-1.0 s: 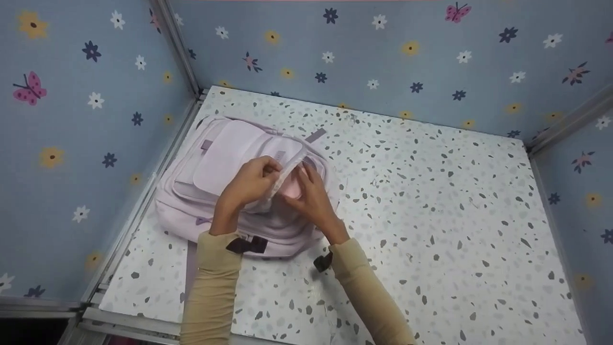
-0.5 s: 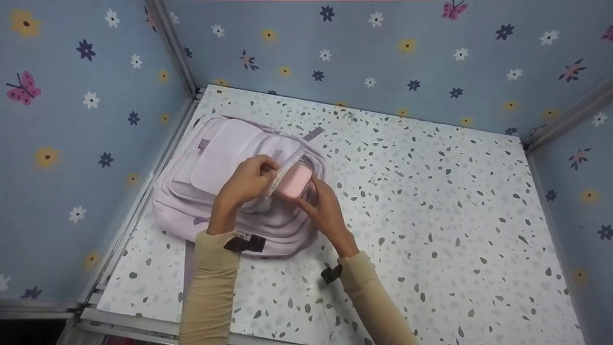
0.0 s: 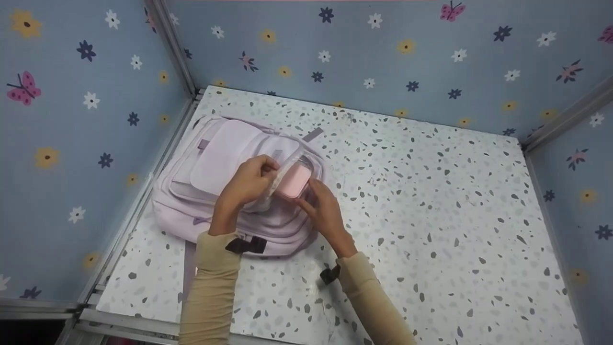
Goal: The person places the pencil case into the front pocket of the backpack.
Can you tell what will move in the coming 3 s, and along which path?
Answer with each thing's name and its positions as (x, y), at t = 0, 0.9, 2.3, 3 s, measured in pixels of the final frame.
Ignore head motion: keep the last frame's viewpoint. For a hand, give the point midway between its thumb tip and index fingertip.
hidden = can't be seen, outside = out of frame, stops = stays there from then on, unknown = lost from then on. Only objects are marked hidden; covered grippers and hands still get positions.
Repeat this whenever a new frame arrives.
left hand: (270, 167) (273, 166) (286, 181) unknown
right hand: (296, 185) (283, 177) (325, 172) unknown

